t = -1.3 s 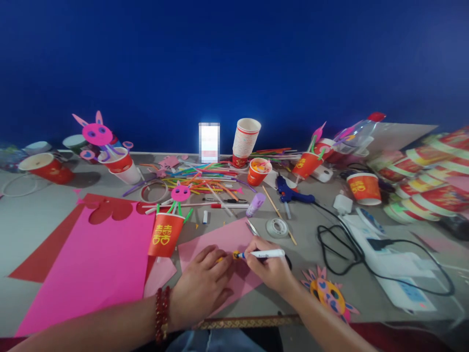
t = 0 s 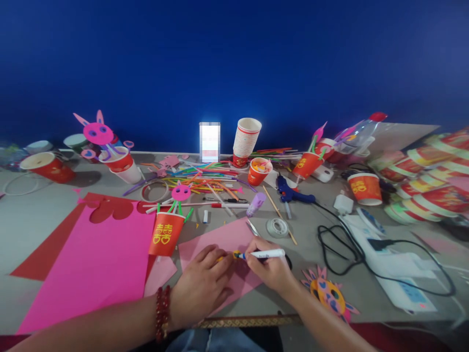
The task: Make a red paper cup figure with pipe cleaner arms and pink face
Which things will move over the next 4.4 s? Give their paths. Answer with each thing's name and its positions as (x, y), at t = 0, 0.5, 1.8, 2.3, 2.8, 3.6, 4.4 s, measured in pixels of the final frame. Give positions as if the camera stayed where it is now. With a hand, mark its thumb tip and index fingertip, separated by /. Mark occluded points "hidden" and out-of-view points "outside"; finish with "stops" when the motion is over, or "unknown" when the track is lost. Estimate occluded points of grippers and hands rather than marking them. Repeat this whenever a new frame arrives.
white marker with blue tip: (262, 254) (263, 253) (275, 249) (274, 251) (269, 252) (246, 240) (250, 235)
right hand: (249, 252)/(249, 261) (250, 250)/(251, 261) (260, 245)/(259, 255) (258, 245)/(258, 255) (253, 247)/(254, 252) (231, 241)/(232, 247) (234, 232)/(237, 238)

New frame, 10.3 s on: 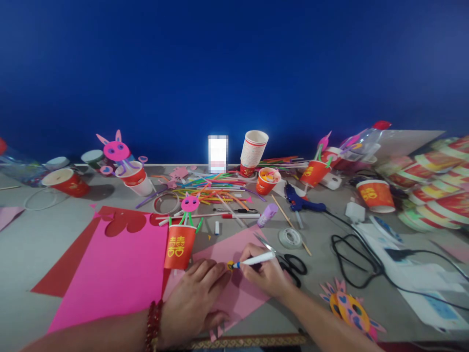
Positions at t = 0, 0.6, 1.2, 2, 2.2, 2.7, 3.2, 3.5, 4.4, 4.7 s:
white marker with blue tip: (254, 260) (254, 260) (254, 260) (256, 260) (257, 259) (264, 259) (300, 248) (310, 254) (298, 253) (302, 263)
small white marker cap: (217, 228) (217, 228) (217, 228) (217, 228) (217, 228) (217, 228) (217, 228) (217, 228) (231, 241) (239, 248)
left hand: (227, 320)/(233, 274) (228, 320)/(232, 275) (227, 320)/(232, 275) (228, 322)/(232, 275) (229, 322)/(231, 275) (230, 320)/(232, 273) (227, 314)/(232, 273) (227, 313)/(231, 274) (221, 226)/(224, 228) (237, 247)/(238, 248)
right hand: (243, 263)/(244, 268) (241, 263)/(242, 268) (241, 262)/(242, 267) (244, 262)/(245, 268) (245, 262)/(246, 268) (248, 257)/(249, 265) (277, 244)/(277, 249) (286, 249)/(287, 256) (278, 243)/(274, 246) (278, 248)/(273, 256)

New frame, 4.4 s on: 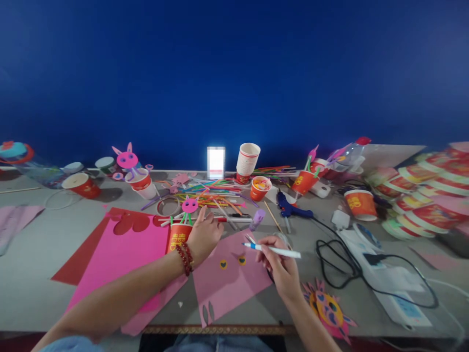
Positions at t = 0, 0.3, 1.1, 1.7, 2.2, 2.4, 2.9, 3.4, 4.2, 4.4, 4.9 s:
white marker with blue tip: (272, 249) (272, 257) (255, 270) (231, 204) (217, 209) stops
small white marker cap: (223, 240) (228, 246) (227, 270) (215, 211) (207, 213) stops
small yellow paper circle: (242, 260) (242, 260) (242, 260) (242, 260) (242, 260) (242, 259) (243, 260) (242, 262) (241, 284) stops
left hand: (216, 228)/(219, 230) (227, 246)/(229, 247) (230, 268)/(232, 274) (214, 216)/(216, 216) (220, 241)/(221, 238) (221, 271)/(225, 262) (221, 270)/(225, 264) (220, 270)/(223, 265) (216, 268)/(219, 272) stops
right hand: (263, 244)/(260, 246) (261, 248)/(258, 254) (244, 261)/(245, 274) (256, 239)/(249, 231) (253, 267)/(243, 261) (250, 266)/(241, 260) (252, 266)/(244, 260) (253, 269)/(244, 265) (253, 281)/(242, 280) (253, 287)/(242, 282) (251, 288)/(244, 284)

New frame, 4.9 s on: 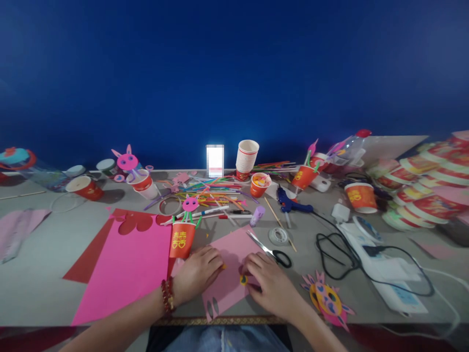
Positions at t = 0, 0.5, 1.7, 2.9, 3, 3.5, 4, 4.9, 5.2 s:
small yellow paper circle: (243, 280) (244, 275) (248, 263) stops
thin white tape roll: (170, 205) (170, 205) (170, 205) (170, 201) (163, 198) (219, 237) (219, 236) (222, 239) (223, 241)
left hand: (221, 266)/(220, 269) (223, 260)/(223, 264) (222, 278)/(213, 290) (169, 209)/(170, 211) (164, 206)/(165, 207) (220, 257)/(226, 253) (222, 257)/(232, 251) (223, 255)/(232, 257) (225, 256)/(233, 256)
right hand: (253, 281)/(246, 278) (256, 277)/(245, 276) (279, 242)/(274, 240) (256, 256)/(250, 258) (257, 257)/(251, 258) (233, 261)/(228, 251) (237, 252)/(237, 259) (237, 252)/(236, 258) (239, 256)/(238, 263)

